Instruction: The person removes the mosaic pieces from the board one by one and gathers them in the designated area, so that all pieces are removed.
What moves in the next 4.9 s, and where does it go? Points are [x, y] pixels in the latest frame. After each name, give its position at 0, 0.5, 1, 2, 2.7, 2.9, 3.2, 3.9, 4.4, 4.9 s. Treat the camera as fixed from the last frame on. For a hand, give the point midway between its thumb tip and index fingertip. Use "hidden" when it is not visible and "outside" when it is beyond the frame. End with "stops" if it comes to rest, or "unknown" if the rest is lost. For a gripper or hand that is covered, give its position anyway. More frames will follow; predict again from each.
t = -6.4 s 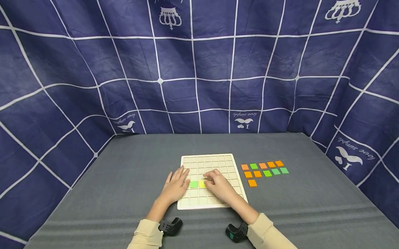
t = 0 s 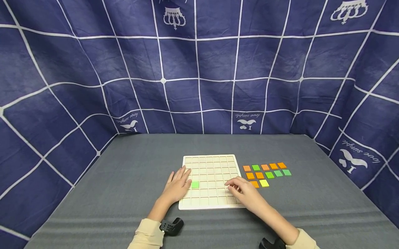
light green square mosaic tile: [195, 185] [195, 185] [195, 185] [196, 185] [203, 180] [216, 180] [244, 179] [274, 182] stops
right hand: [225, 190] [202, 187] [195, 185] [194, 186] [201, 179] [214, 179] [243, 178] [275, 181] [275, 181] [278, 179]

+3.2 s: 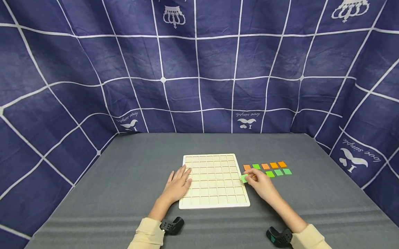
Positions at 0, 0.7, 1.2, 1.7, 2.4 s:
light green square mosaic tile: [244, 178] [274, 181] stops
right hand: [243, 177] [275, 180] [276, 181] [278, 178] unknown

